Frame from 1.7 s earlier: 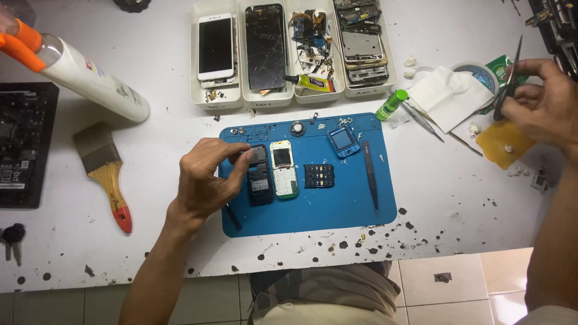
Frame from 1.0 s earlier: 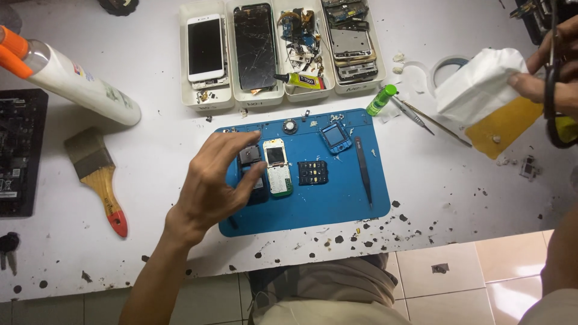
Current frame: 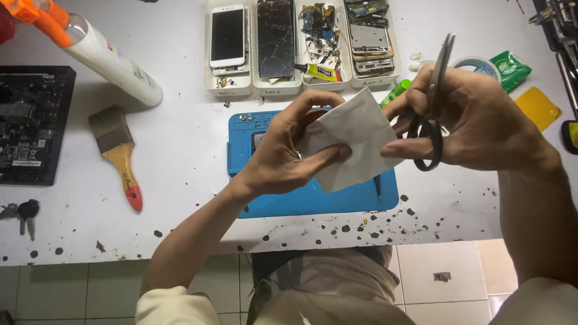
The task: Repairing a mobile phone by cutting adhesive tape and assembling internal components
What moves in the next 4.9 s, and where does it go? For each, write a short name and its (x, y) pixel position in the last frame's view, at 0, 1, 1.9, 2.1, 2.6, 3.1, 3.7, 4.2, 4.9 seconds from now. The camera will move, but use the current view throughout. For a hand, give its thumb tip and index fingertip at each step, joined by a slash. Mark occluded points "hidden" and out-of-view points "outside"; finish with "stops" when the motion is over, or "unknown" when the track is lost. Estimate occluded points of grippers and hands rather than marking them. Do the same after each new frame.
black-handled scissors: (432, 113) (405, 142) (405, 124) (412, 142) (410, 176) (403, 187) (404, 184) (397, 192) (394, 194)
large white tissue sheet: (354, 140) (348, 180) (329, 138) (330, 150) (340, 155) (347, 159) (348, 160) (351, 168) (352, 170)
left hand: (349, 152)/(343, 107) (358, 156)/(362, 119) (336, 126)/(343, 100) (332, 143)/(337, 117) (349, 171)/(356, 132) (351, 179)/(365, 145) (355, 183)/(369, 146) (354, 190)/(370, 153) (358, 195)/(373, 159)
right hand: (396, 157)/(416, 120) (360, 165)/(391, 149) (354, 144)/(388, 124) (388, 176)/(374, 129) (400, 218)/(398, 189) (389, 224)/(422, 193) (389, 218)/(412, 200) (384, 227)/(409, 199) (380, 229)/(407, 204)

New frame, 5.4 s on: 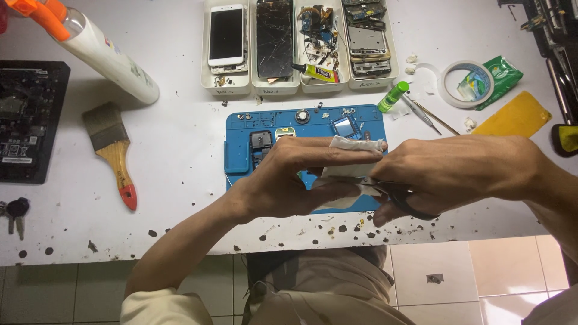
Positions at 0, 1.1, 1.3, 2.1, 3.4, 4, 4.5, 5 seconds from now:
black-handled scissors: (388, 190) (385, 196) (385, 196) (377, 193) (477, 114) (532, 82) (489, 84) (470, 93)
large white tissue sheet: (350, 170) (354, 176) (354, 177) (353, 183) (435, 114) (476, 80) (459, 75) (459, 75)
small white tissue piece: hidden hidden hidden hidden (278, 121) (259, 123) (273, 118) (277, 123)
left hand: (357, 193)/(373, 158) (362, 198)/(379, 163) (361, 198)/(379, 164) (362, 205)/(380, 166) (295, 152)/(289, 109) (274, 142)/(273, 110) (278, 132)/(286, 110) (282, 132)/(271, 92)
right hand: (376, 222)/(400, 202) (374, 231)/(387, 203) (374, 230)/(396, 198) (369, 226)/(354, 199) (456, 137)/(454, 120) (501, 86)/(539, 70) (492, 95)/(483, 79) (461, 95)/(468, 74)

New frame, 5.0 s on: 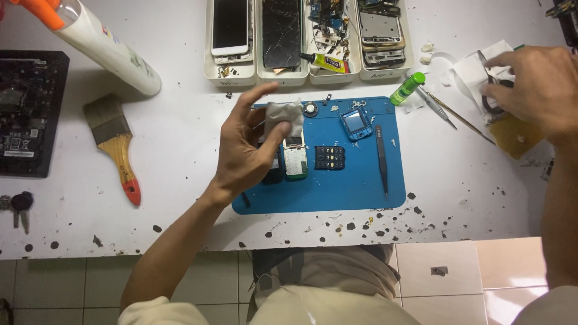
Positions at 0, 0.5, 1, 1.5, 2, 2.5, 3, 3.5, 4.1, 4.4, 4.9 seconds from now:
small white tissue piece: (284, 119) (316, 121) (324, 131) (324, 130) (331, 125) (330, 120) (326, 130) (319, 118) (323, 76) (383, 65) (387, 78)
small green flip-cap bottle: (407, 88) (407, 88) (407, 88) (407, 88) (407, 88) (407, 88) (407, 88) (407, 88) (397, 92) (373, 100) (368, 114)
left hand: (289, 129)/(277, 86) (319, 120)/(319, 115) (308, 124)/(322, 116) (322, 131)/(323, 117) (312, 121)/(313, 111) (318, 125)/(326, 112) (314, 116)/(324, 120) (316, 123)/(307, 110) (326, 113)/(322, 76) (373, 106)/(381, 67) (377, 97)/(391, 94)
right hand: (480, 88)/(488, 64) (328, 129)/(324, 110) (337, 127)/(330, 122) (329, 136)/(325, 111) (342, 124)/(342, 94) (322, 135)/(330, 112) (334, 130)/(330, 121) (407, 75)/(421, 65) (392, 110)/(397, 83) (361, 124)/(364, 96) (360, 120)/(362, 113)

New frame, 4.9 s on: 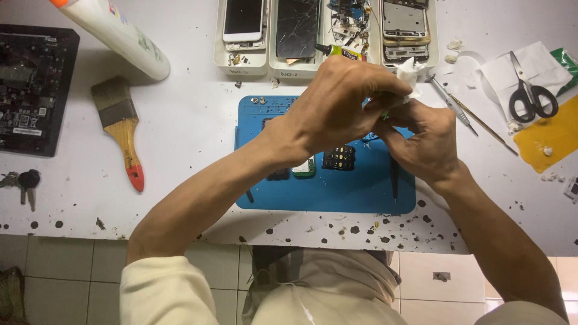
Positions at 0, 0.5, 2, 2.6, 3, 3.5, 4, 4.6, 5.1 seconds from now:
small white tissue piece: (409, 77) (395, 64) (348, 115) (349, 114) (346, 114) (350, 114) (349, 110) (353, 113) (356, 122)
small green flip-cap bottle: (385, 115) (382, 111) (378, 110) (402, 91) (445, 71) (428, 80) (415, 94) (420, 81) (380, 113)
left hand: (396, 97)/(413, 95) (387, 87)/(398, 74) (342, 121)/(344, 91) (343, 120)/(338, 89) (341, 121)/(335, 95) (347, 131)/(344, 101) (343, 129)/(343, 94) (351, 135)/(348, 99) (350, 137)/(349, 100)
right hand: (375, 120)/(378, 113) (365, 126)/(370, 108) (379, 108)/(366, 105) (386, 110)/(403, 69) (423, 81)/(461, 32) (412, 95)/(426, 69) (395, 115)/(417, 69) (398, 98)/(428, 47) (372, 114)/(372, 104)

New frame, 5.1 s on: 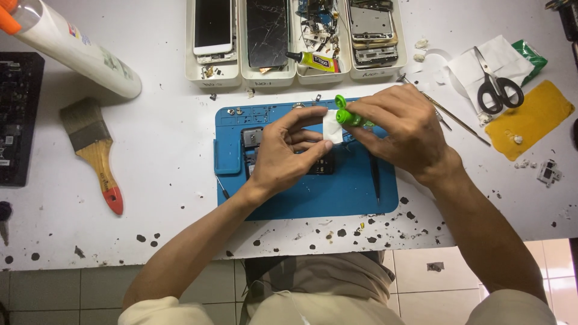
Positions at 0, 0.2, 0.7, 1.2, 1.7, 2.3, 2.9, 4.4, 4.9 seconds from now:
small white tissue piece: (332, 127) (333, 128) (332, 127) (331, 124) (321, 113) (317, 108) (325, 106) (335, 121) (332, 124)
small green flip-cap bottle: (354, 118) (350, 119) (354, 122) (367, 101) (417, 68) (408, 86) (401, 87) stops
left hand: (328, 143)/(323, 107) (330, 144)/(325, 108) (330, 143)/(323, 106) (329, 142)/(322, 105) (321, 132)/(312, 99) (315, 126)/(308, 93) (324, 130)/(315, 98) (330, 136)/(330, 107) (327, 130)/(331, 118)
right hand: (347, 119)/(346, 109) (350, 117)/(345, 108) (347, 122)/(345, 108) (358, 114)/(363, 76) (410, 62)/(434, 46) (405, 96)/(409, 70) (407, 93)/(412, 78) (345, 133)/(346, 84) (336, 140)/(336, 111)

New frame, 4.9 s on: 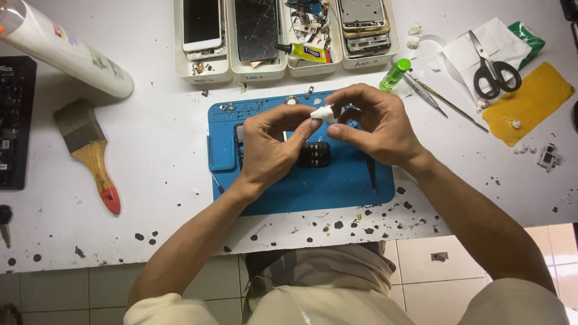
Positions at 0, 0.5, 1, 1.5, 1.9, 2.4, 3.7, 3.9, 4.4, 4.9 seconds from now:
small white tissue piece: (323, 114) (330, 130) (313, 153) (312, 154) (309, 153) (309, 153) (311, 155) (310, 157) (308, 143) (311, 155)
left hand: (318, 120)/(321, 108) (300, 165)/(303, 132) (300, 165)/(299, 142) stops
right hand: (328, 130)/(327, 100) (338, 126)/(329, 114) (316, 146)/(312, 143) (315, 152)/(313, 148) (315, 156)/(312, 153) (314, 153)/(312, 152) (314, 158)/(313, 156) (314, 162)/(313, 158) (313, 148)/(310, 144) (315, 161)/(314, 157)

